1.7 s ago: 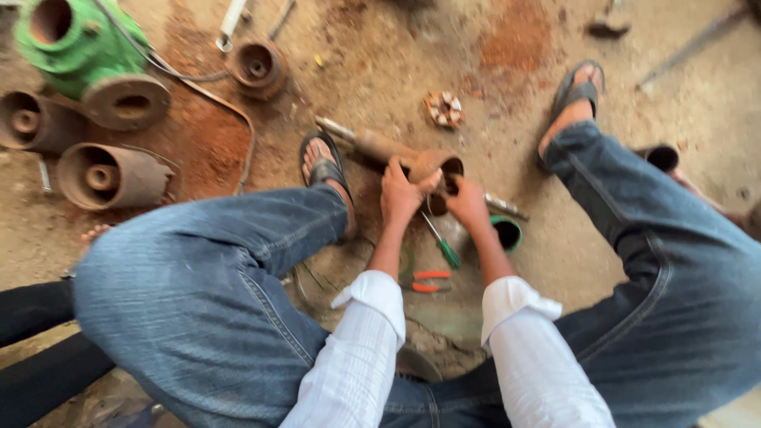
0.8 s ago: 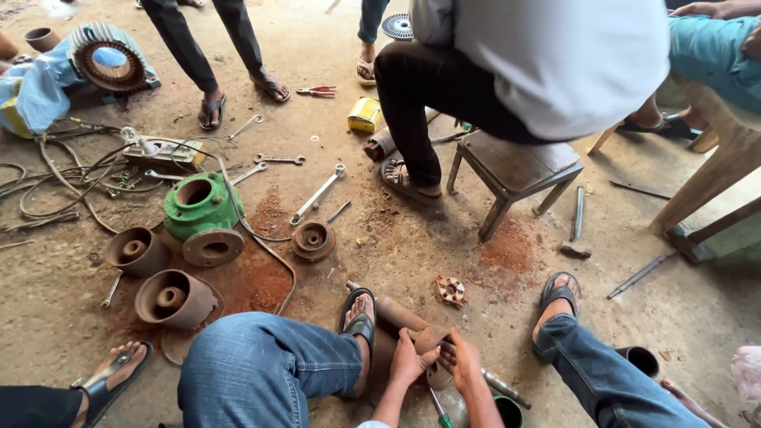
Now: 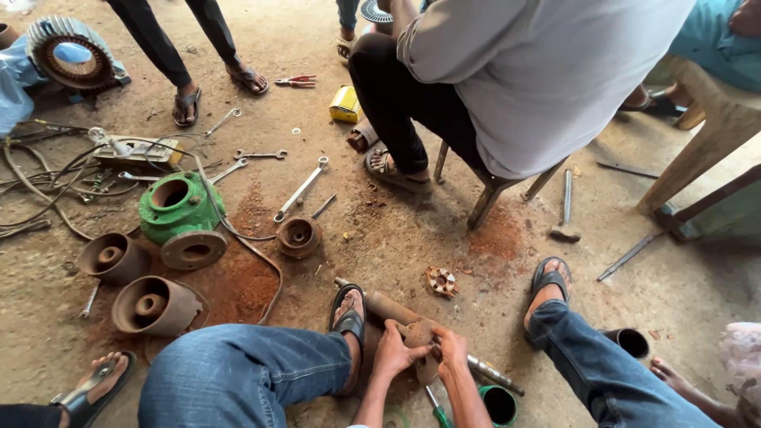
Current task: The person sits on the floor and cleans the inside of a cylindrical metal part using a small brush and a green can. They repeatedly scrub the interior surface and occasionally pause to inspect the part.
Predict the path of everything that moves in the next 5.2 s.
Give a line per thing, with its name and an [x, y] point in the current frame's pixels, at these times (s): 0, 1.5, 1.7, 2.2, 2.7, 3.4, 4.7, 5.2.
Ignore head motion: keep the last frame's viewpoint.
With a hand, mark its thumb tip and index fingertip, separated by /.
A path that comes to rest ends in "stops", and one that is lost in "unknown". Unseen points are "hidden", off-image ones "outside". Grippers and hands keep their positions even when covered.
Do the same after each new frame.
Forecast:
rusty cylindrical metal cup part: [421, 341] [423, 344] [423, 331] [425, 329] [427, 325] [425, 321] [429, 307] [419, 319]
small brown sandpaper piece: hidden hidden hidden [462, 356] [452, 345] [439, 331] [444, 303] [437, 308]
left hand: [432, 348]/[398, 326] [425, 344]/[394, 316] [423, 343]/[394, 313] [428, 334]/[394, 309] [433, 334]/[395, 307] [431, 327]/[391, 300] [438, 310]/[417, 280] [415, 308]/[392, 313]
right hand: [436, 324]/[434, 326] [447, 337]/[449, 333] [457, 358]/[464, 361] [453, 349]/[457, 349] [422, 355]/[433, 338] [438, 335]/[439, 333] [450, 319]/[451, 309] [439, 322]/[437, 313]

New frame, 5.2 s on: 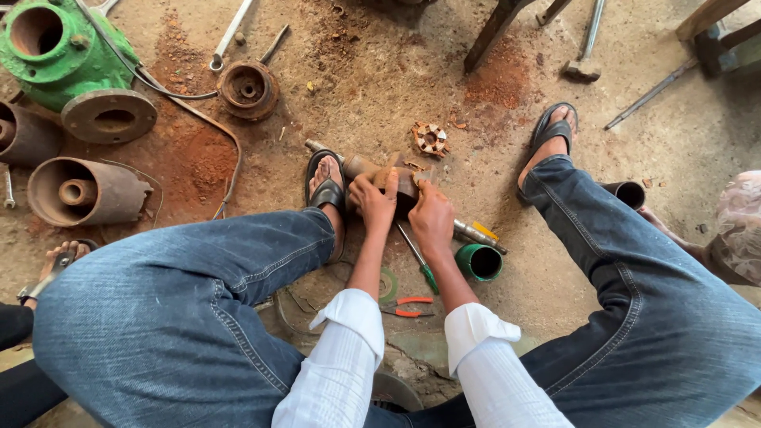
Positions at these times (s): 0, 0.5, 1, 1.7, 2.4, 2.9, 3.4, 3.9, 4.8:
rusty cylindrical metal cup part: [401, 188] [400, 184] [403, 186] [403, 182] [400, 181] [388, 177] [388, 182] [394, 186] [406, 192]
small brown sandpaper piece: [421, 177] [418, 177] [426, 177] [425, 176] [424, 175] [410, 172] [402, 175] [415, 168] [441, 193]
left hand: [396, 175]/[370, 181] [384, 172]/[395, 166] [380, 175]/[388, 171] [379, 174]/[392, 172] [379, 175]/[387, 172] [374, 172]/[388, 171] [372, 173]/[388, 173] [391, 206]/[388, 210] [388, 195]/[375, 195]
right hand: [424, 192]/[421, 182] [413, 190]/[415, 180] [425, 198]/[420, 177] [426, 206]/[417, 183] [415, 195]/[424, 177] [398, 203]/[393, 182] [404, 203]/[396, 182] [416, 191]/[409, 170] [426, 205]/[430, 186]

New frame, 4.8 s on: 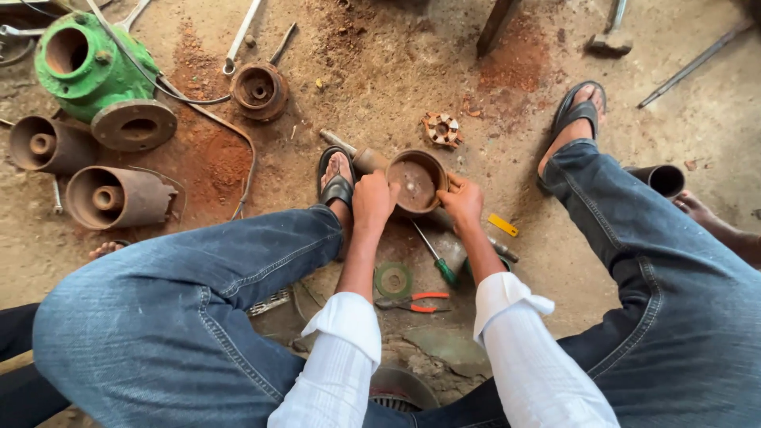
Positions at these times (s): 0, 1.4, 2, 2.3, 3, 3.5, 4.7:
rusty cylindrical metal cup part: [415, 182] [415, 174] [417, 180] [420, 177] [400, 174] [398, 175] [397, 180]
small brown sandpaper piece: [452, 181] [457, 194] [459, 191] [465, 165] [427, 156] hidden [402, 161]
left hand: [396, 185]/[383, 186] [419, 202]/[408, 166] [423, 206]/[404, 177] [423, 203]/[404, 171] [407, 198]/[395, 168] [397, 196]/[391, 160] [390, 201]/[379, 158]
right hand: [437, 194]/[441, 174] [460, 194]/[466, 188] [463, 193]/[467, 188] [467, 169]/[470, 159] [422, 171]/[425, 170] [408, 171]/[415, 160] [400, 185]/[402, 162]

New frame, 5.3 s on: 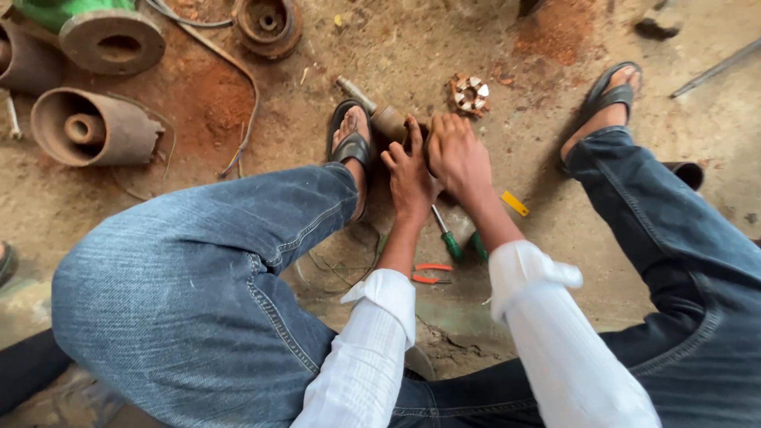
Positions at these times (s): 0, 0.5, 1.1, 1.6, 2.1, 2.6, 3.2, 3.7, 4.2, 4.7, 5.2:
rusty cylindrical metal cup part: [424, 149] [432, 143] [429, 141] [432, 140] [434, 140] [438, 145] [436, 145] [447, 144] [460, 137] [433, 143] [435, 146]
small brown sandpaper piece: hidden hidden [448, 129] [453, 126] [455, 128] [463, 126] [464, 135] [478, 152] [477, 153] [492, 157] [451, 161]
left hand: [434, 162]/[415, 114] [427, 165]/[419, 116] [427, 153]/[421, 113] [417, 155]/[421, 111] [420, 164]/[420, 114] [449, 182]/[417, 119] [438, 182]/[428, 111] [419, 153]/[447, 120] [437, 153]/[458, 119] [411, 145]/[399, 126] [420, 149]/[399, 124]
right hand: [436, 141]/[441, 124] [442, 146]/[448, 120] [435, 169]/[441, 145] [441, 169]/[445, 142] [444, 160]/[448, 132] [468, 144]/[467, 127] [463, 144]/[466, 126] [452, 152]/[468, 156] [471, 158]/[482, 135] [490, 158]/[498, 149] [461, 172]/[453, 158]

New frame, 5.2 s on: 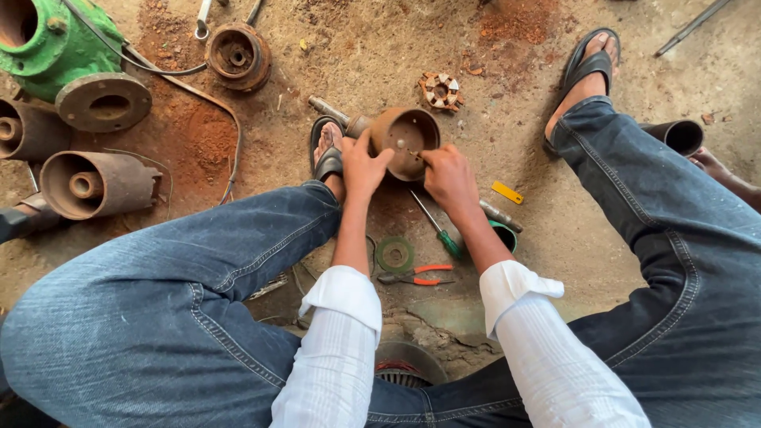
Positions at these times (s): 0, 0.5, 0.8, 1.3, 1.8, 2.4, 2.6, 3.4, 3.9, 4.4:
rusty cylindrical metal cup part: [405, 144] [420, 140] [414, 142] [413, 141] [410, 140] [409, 145] [410, 143] stops
small brown sandpaper piece: [421, 156] [412, 173] [423, 164] [427, 157] [407, 171] [414, 173] [417, 168] [413, 169] [415, 163] [421, 159]
left hand: [392, 149]/[369, 128] [416, 142]/[389, 119] [406, 146]/[384, 123] stops
right hand: [433, 165]/[423, 152] [417, 193]/[411, 178] [424, 180]/[416, 162] [429, 174]/[431, 174] [413, 181]/[408, 173] [417, 181]/[415, 181] [419, 174]/[418, 171] [418, 180]/[421, 182] [416, 173]/[417, 173] [421, 172]/[417, 168]

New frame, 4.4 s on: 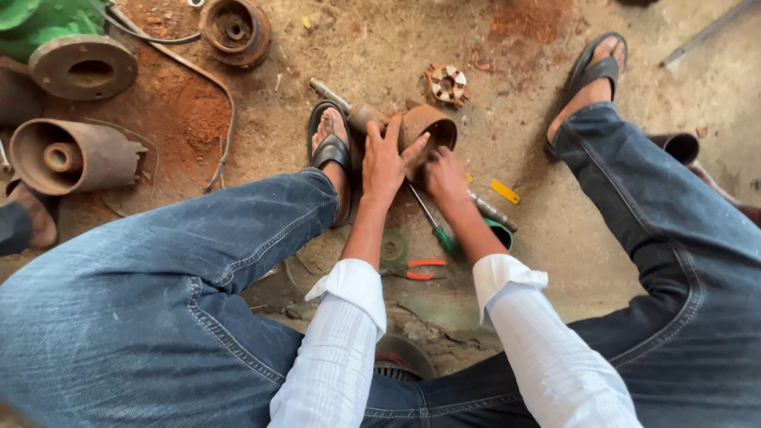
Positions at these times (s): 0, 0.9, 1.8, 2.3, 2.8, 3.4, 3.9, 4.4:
rusty cylindrical metal cup part: [427, 138] [425, 142] [413, 143] [407, 147] [418, 157] [425, 158] [421, 155] [418, 158]
small brown sandpaper piece: [430, 157] [418, 165] [454, 162] [449, 156] [430, 172] [423, 175] [418, 178] [416, 174]
left hand: [424, 141]/[396, 117] [421, 142]/[395, 118] [393, 137]/[380, 120] [388, 145]/[373, 127] [414, 154]/[397, 130] [421, 159]/[402, 130] [421, 159]/[396, 129] [418, 157]/[395, 133]
right hand: [429, 170]/[425, 165] [417, 178]/[414, 175] [462, 163]/[457, 155] [457, 160]/[458, 153] [431, 188]/[429, 182] [416, 185]/[409, 180] [416, 184]/[412, 173] [411, 183]/[406, 178]

